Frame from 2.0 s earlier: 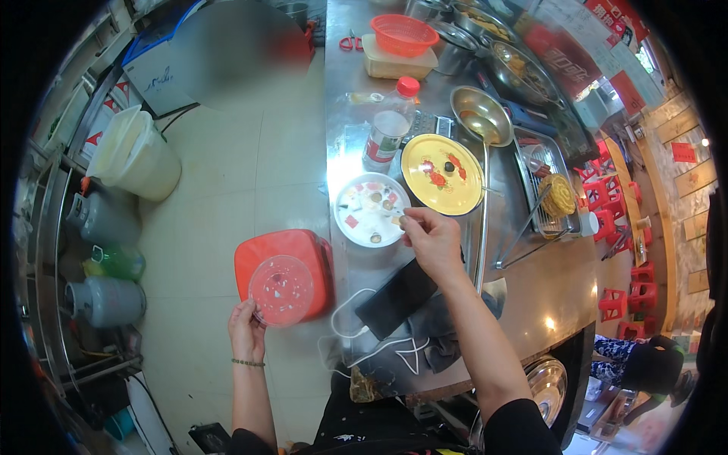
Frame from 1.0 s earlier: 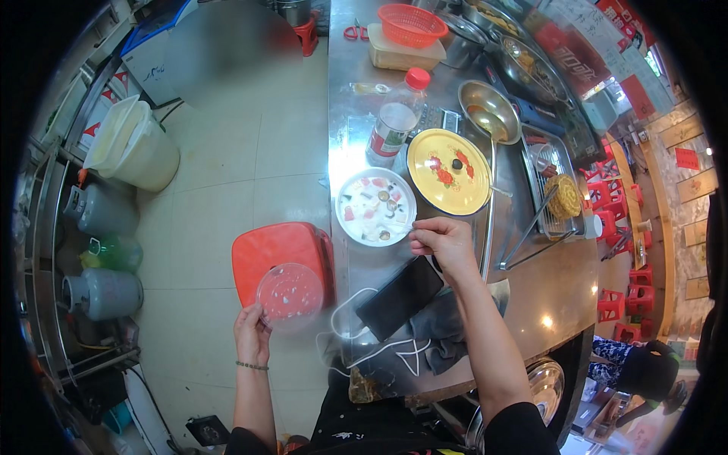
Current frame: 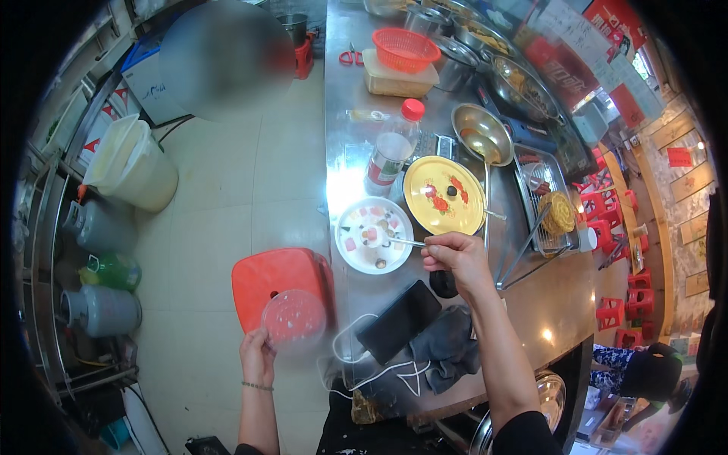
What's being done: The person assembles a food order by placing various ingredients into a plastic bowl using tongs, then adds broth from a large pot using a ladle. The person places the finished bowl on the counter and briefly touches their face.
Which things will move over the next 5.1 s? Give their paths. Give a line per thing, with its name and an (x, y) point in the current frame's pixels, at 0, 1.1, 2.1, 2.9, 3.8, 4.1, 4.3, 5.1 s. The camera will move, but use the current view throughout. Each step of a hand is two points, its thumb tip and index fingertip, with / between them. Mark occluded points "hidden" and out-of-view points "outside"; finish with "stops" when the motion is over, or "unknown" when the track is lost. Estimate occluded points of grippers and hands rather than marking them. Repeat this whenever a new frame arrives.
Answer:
clear round plastic lid: (293, 321) (278, 322) (355, 248) (381, 236) stops
small clear plastic spoon: (400, 241) hidden (427, 251) (427, 251) (427, 251) (427, 251) hidden hidden
dark grey cleaning cloth: (446, 347) (446, 347) (446, 347) (445, 340) (427, 331) (396, 300) (389, 296) (493, 361)
black smartphone: (398, 322) (398, 322) (398, 322) (398, 322) (420, 360) (443, 340) (439, 334) (413, 328)
white charging cable: (381, 373) (381, 373) (381, 373) (381, 373) (428, 394) (411, 400) (412, 402) (420, 373)
left hand: (263, 328)/(263, 331) (249, 333)/(249, 336) (307, 237)/(305, 239) (318, 249)/(311, 246) (413, 375)/(411, 344) (414, 381)/(413, 350) (408, 380)/(407, 349) (386, 353)/(391, 317)
right hand: (432, 246)/(426, 240) (518, 252)/(509, 244) (470, 329)/(473, 315) (456, 355)/(462, 342) (447, 332)/(454, 320) (368, 330)/(359, 293) (365, 308)/(363, 302) (460, 384)/(469, 360)

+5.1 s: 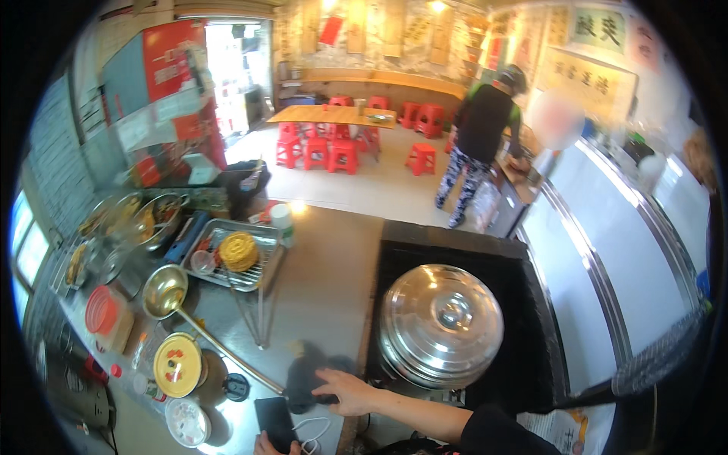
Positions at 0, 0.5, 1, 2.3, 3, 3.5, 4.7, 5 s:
black smartphone: (275, 423) (283, 425) (289, 433) (289, 433) (289, 433) (289, 433) (289, 433) hidden
white charging cable: (312, 433) (315, 445) outside outside outside outside hidden hidden
left hand: (294, 447)/(263, 434) (336, 430)/(313, 415) outside (541, 372)/(518, 366) (533, 381)/(518, 380) (543, 377)/(528, 378) (515, 413)/(503, 418) (511, 401)/(502, 408)
right hand: (334, 406)/(315, 392) (464, 417)/(455, 405) (546, 416)/(543, 407) (546, 358)/(543, 358) (548, 373)/(546, 373) (549, 374)/(551, 375) (517, 318)/(519, 318) (508, 284)/(510, 287)

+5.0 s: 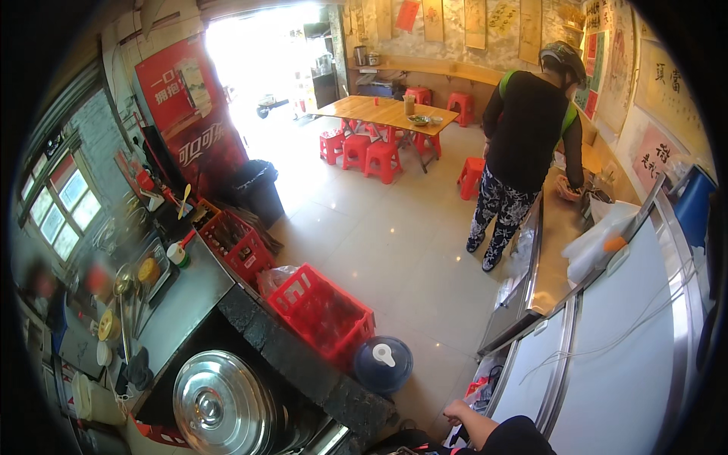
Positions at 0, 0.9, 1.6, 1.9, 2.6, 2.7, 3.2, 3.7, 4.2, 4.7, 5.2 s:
left hand: outside (304, 380)/(300, 377) (403, 278)/(395, 284) (397, 269)/(392, 273) (399, 186)/(398, 189) (401, 187)/(398, 190) (416, 167)/(414, 171) (429, 149)/(429, 153) (444, 153)/(443, 157) (473, 166)/(473, 172) (462, 161)/(459, 165)
right hand: (444, 414)/(445, 419) (473, 325)/(475, 329) (458, 270)/(464, 276) (442, 249)/(447, 255) (433, 193)/(437, 202) (436, 187)/(443, 194) (456, 170)/(456, 174) (462, 152)/(462, 156) (467, 144)/(467, 146) (468, 148)/(470, 150) (464, 163)/(467, 166)

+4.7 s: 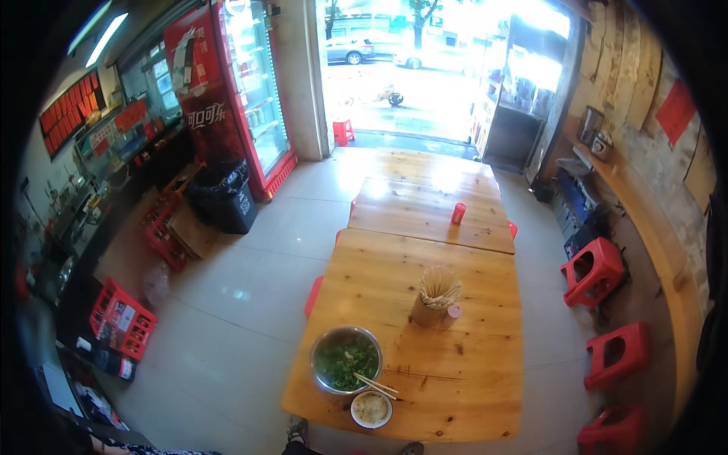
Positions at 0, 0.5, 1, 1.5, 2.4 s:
left hand: outside outside (305, 445)/(301, 440) (314, 429)/(309, 422) (279, 441)/(287, 445)
right hand: outside outside outside (348, 452)/(352, 453) (358, 440)/(361, 436)

